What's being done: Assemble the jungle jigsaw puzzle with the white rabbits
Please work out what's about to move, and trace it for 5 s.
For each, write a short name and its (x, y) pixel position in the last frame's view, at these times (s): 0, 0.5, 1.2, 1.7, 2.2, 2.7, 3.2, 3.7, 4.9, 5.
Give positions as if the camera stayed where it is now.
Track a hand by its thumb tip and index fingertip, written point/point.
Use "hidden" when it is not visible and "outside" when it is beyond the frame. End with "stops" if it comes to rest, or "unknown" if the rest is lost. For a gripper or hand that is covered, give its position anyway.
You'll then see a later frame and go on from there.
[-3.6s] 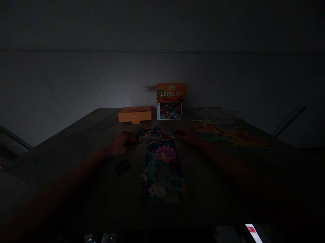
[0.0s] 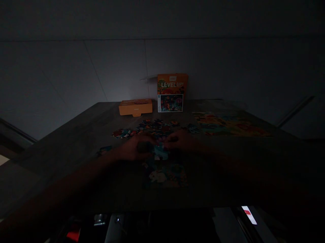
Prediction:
teal river puzzle piece: (160, 153) (161, 161) (161, 159) (161, 160) (161, 160) (161, 160) (162, 162) (164, 165) stops
left hand: (153, 155)/(159, 146) (154, 164)/(158, 158) (154, 165)/(158, 157) (154, 164)/(157, 156) (154, 164)/(157, 156) (153, 164)/(157, 156) (154, 164)/(158, 163) (154, 168)/(158, 165) (141, 155)/(148, 145) (144, 157)/(150, 147)
right hand: (164, 147)/(165, 148) (167, 160)/(167, 159) (165, 158)/(165, 156) (165, 157)/(165, 156) (165, 157)/(164, 157) (166, 158)/(164, 156) (167, 158)/(167, 159) (176, 162)/(173, 167) (178, 164)/(167, 164) (178, 167)/(170, 167)

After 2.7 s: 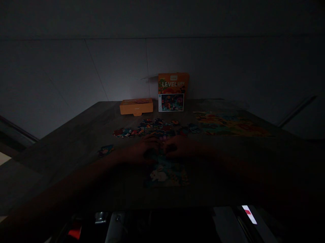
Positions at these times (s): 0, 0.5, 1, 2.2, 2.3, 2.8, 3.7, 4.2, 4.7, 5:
teal puzzle piece with white rabbit part: hidden hidden hidden hidden hidden hidden (128, 131) (135, 137) (131, 139) (124, 135)
left hand: (154, 163)/(158, 155) (155, 163)/(159, 162) (154, 167)/(159, 164) (142, 154)/(149, 144) (145, 156)/(151, 146) (134, 134)/(138, 130) (127, 136)/(127, 128) (136, 135)/(137, 132) (130, 135)/(130, 134) (124, 130)/(127, 128)
right hand: (167, 157)/(165, 156) (167, 157)/(168, 158) (177, 161)/(174, 167) (178, 164)/(167, 164) (178, 166)/(171, 166) (162, 155)/(169, 156) stops

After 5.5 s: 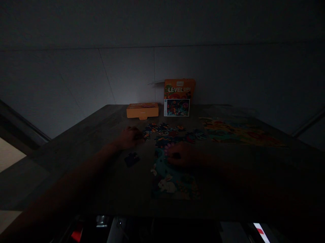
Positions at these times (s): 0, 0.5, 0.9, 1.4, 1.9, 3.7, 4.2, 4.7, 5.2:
teal puzzle piece with white rabbit part: hidden hidden hidden hidden hidden hidden (138, 142) (148, 167) (148, 168)
left hand: (144, 140)/(142, 136) (144, 140)/(141, 139) (145, 141)/(144, 139) (144, 141)/(146, 136) (150, 140)/(151, 136) unknown
right hand: (169, 161)/(176, 162) (188, 138)/(186, 131) (188, 139)/(185, 131) (183, 140)/(181, 130) (191, 138)/(190, 135) (174, 143)/(171, 138) (171, 165)/(163, 159) stops

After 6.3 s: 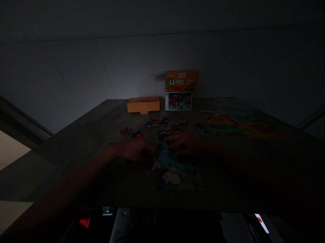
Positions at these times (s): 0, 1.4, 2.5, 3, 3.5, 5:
left hand: (149, 167)/(157, 159) (153, 162)/(157, 161) (132, 133)/(121, 136) (130, 124)/(129, 126) (145, 137)/(142, 136) (160, 158)/(170, 134)
right hand: (174, 158)/(167, 152) (174, 158)/(167, 152) (174, 157)/(167, 151) (174, 158)/(167, 151) (177, 137)/(172, 134) (173, 133)/(173, 137)

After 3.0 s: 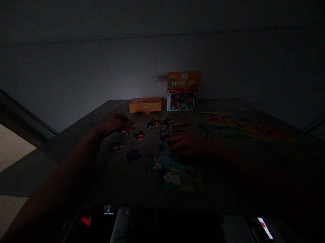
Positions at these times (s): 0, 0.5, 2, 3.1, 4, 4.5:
left hand: (132, 124)/(131, 126) (146, 137)/(143, 136) (162, 159)/(172, 135) (159, 166)/(174, 155) (161, 160)/(175, 146) (162, 159)/(175, 148)
right hand: (175, 158)/(168, 152) (178, 138)/(174, 135) (174, 134)/(174, 138) (179, 143)/(181, 135) (177, 133)/(183, 139) (182, 139)/(178, 131)

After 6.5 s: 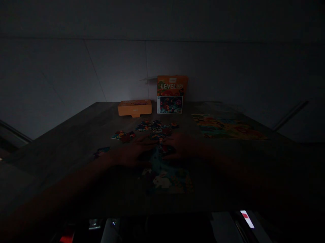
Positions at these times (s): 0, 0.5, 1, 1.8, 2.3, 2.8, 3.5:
left hand: (150, 167)/(161, 145) (149, 167)/(160, 147) (149, 167)/(164, 151) (148, 160)/(162, 149) (148, 160)/(161, 142) (148, 161)/(161, 145) (140, 136)/(138, 132)
right hand: (164, 160)/(164, 149) (163, 146)/(166, 145) (162, 149)/(158, 140) (166, 153)/(161, 145) (165, 150)/(160, 141) unknown

